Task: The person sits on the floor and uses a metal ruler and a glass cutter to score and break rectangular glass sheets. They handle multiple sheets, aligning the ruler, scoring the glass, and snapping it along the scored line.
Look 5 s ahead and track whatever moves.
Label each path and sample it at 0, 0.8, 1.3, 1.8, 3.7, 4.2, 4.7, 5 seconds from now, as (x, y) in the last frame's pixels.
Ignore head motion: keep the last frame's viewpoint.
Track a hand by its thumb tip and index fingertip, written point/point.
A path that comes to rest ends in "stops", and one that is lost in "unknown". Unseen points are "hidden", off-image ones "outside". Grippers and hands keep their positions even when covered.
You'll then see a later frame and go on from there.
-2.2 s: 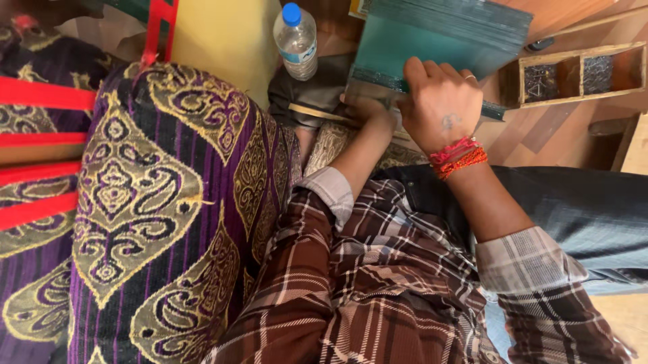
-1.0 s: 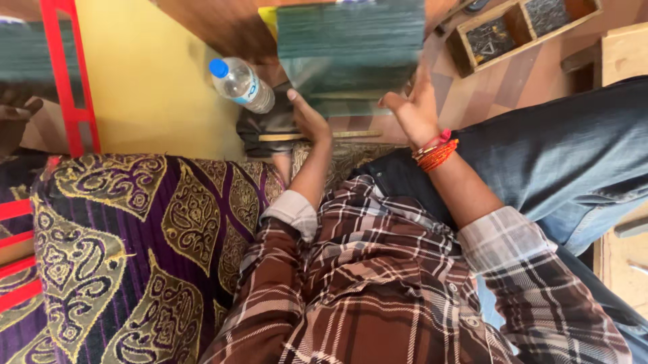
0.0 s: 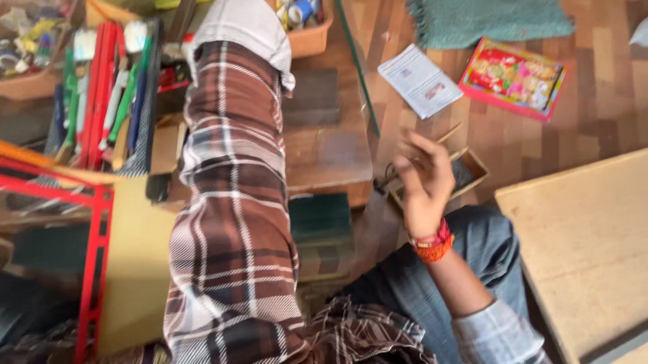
large rectangular glass sheet: (339, 56) (359, 55) (351, 58) (471, 64) outside outside outside outside
left hand: outside outside (372, 74)/(373, 79) (482, 122)/(481, 121) unknown
right hand: (402, 164)/(413, 143) (388, 106)/(377, 111) (379, 99)/(371, 100) (444, 75)/(434, 83) outside/(496, 362) outside outside outside

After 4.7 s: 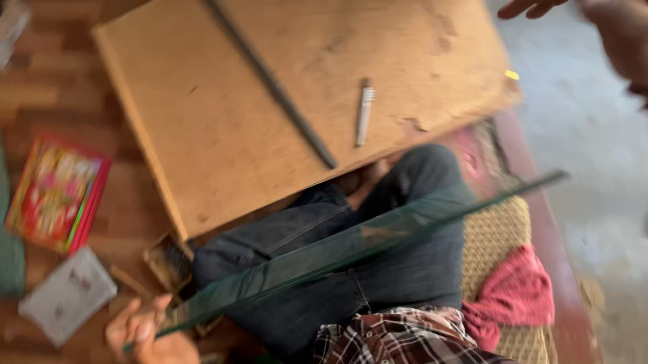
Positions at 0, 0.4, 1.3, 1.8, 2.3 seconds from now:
large rectangular glass sheet: (344, 253) (350, 241) hidden hidden (345, 268)
left hand: (138, 303)/(126, 295) (225, 329)/(190, 303) unknown
right hand: (522, 63)/(496, 27) (348, 73)/(324, 70) (317, 29)/(314, 27) outside/(342, 1) (300, 54)/(313, 51)

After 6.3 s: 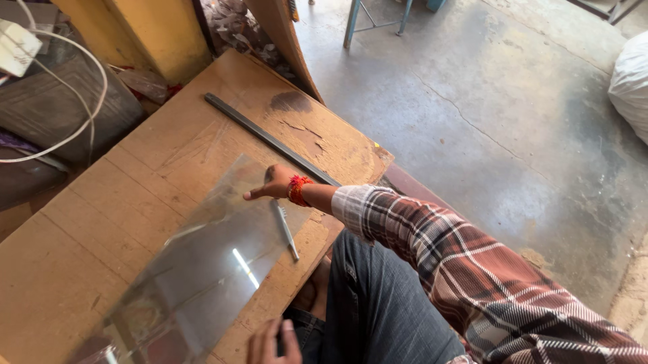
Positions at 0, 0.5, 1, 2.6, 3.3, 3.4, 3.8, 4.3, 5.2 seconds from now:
large rectangular glass sheet: (192, 273) (183, 281) (182, 295) (182, 321) (188, 303) (192, 302) (201, 296) (187, 320) (187, 318)
long dark metal ruler: (275, 144) (275, 144) (275, 144) (275, 144) (275, 144) (275, 144) (305, 158) (337, 173) (221, 333)
silver glass cutter: (286, 229) (286, 229) (286, 229) (241, 362) (298, 199) (295, 205) (294, 201) (284, 244) (261, 351)
right hand: (247, 197)/(268, 185) (248, 205)/(263, 187) (249, 199)/(258, 184) (254, 245)/(233, 221) (306, 223)/(298, 197) (308, 229)/(297, 202) (310, 228)/(304, 208) (369, 200)/(374, 186) outside/(261, 340)

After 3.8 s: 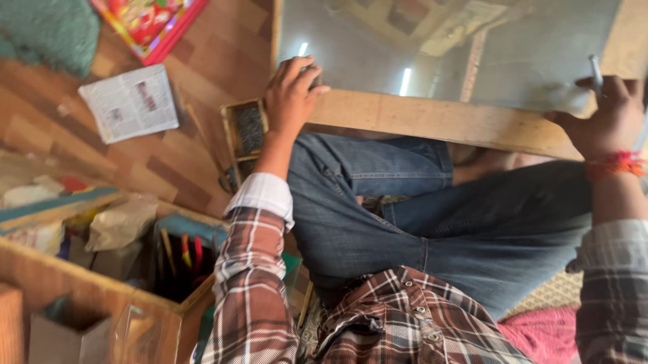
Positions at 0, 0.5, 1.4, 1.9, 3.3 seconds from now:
large rectangular glass sheet: (446, 45) (437, 49) (466, 53) stops
long dark metal ruler: outside outside (419, 92) (433, 33) (450, 11)
silver glass cutter: (596, 79) (536, 101) (426, 142) (479, 146) (483, 136)
left hand: (326, 89)/(316, 71) (343, 80)/(332, 61) (416, 100)/(424, 27) (408, 112)/(434, 38) (423, 104)/(449, 40)
right hand: (551, 120)/(587, 97) (614, 173)/(643, 170) (402, 154)/(425, 135) (475, 139)/(453, 146) (473, 125)/(470, 109)

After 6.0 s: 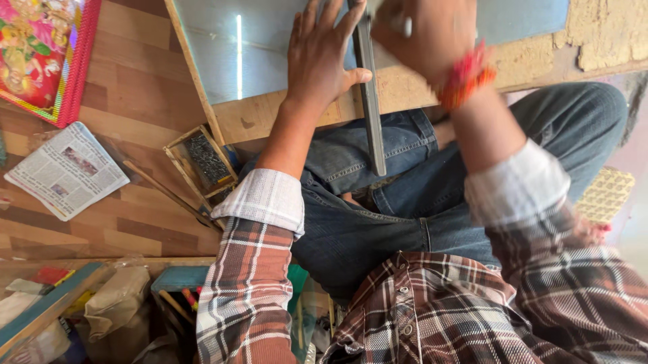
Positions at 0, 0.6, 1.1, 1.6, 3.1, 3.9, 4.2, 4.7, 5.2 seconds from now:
large rectangular glass sheet: (375, 35) (375, 35) (363, 75) (342, 101) (373, 32) (378, 30) (376, 31) (386, 25) (391, 25)
long dark metal ruler: (367, 76) (366, 81) (468, 51) (531, 68) (531, 68) (489, 5) outside (428, 6) (428, 6)
silver glass cutter: hidden (412, 85) (478, 58) (416, 84) outside (553, 12) (492, 30) outside (430, 13)
left hand: (365, 78)/outside (362, 73)/outside (368, 114)/(360, 48) (375, 115)/(361, 72) (328, 85)/(316, 42) (400, 86)/(396, 34) (387, 85)/(373, 40) (363, 82)/(347, 48) (288, 83)/(270, 57)

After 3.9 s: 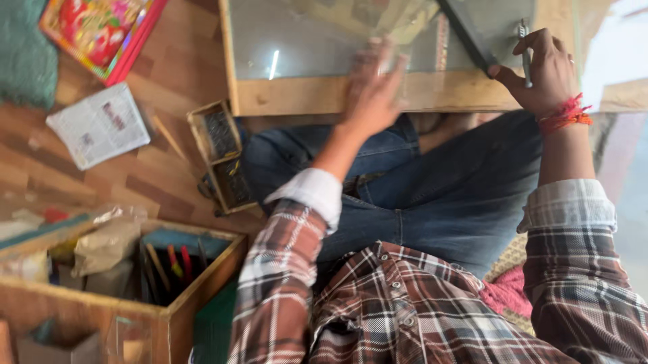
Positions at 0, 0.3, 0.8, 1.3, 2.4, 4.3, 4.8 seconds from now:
long dark metal ruler: (466, 32) (443, 26) (425, 37) (425, 37) (346, 43) (375, 50) (376, 58)
silver glass cutter: (525, 55) (474, 61) (515, 36) (424, 40) (382, 49) hidden hidden
left hand: (395, 98)/(394, 52) (384, 96)/(376, 55) (364, 89)/(354, 58) (301, 80)/(290, 56) (355, 79)/(348, 14) (379, 96)/(376, 16) (382, 97)/(377, 18)
right hand: (497, 73)/(529, 58) (446, 84)/(476, 64) (482, 54)/(508, 34) (412, 62)/(422, 40) (383, 71)/(380, 44) unknown

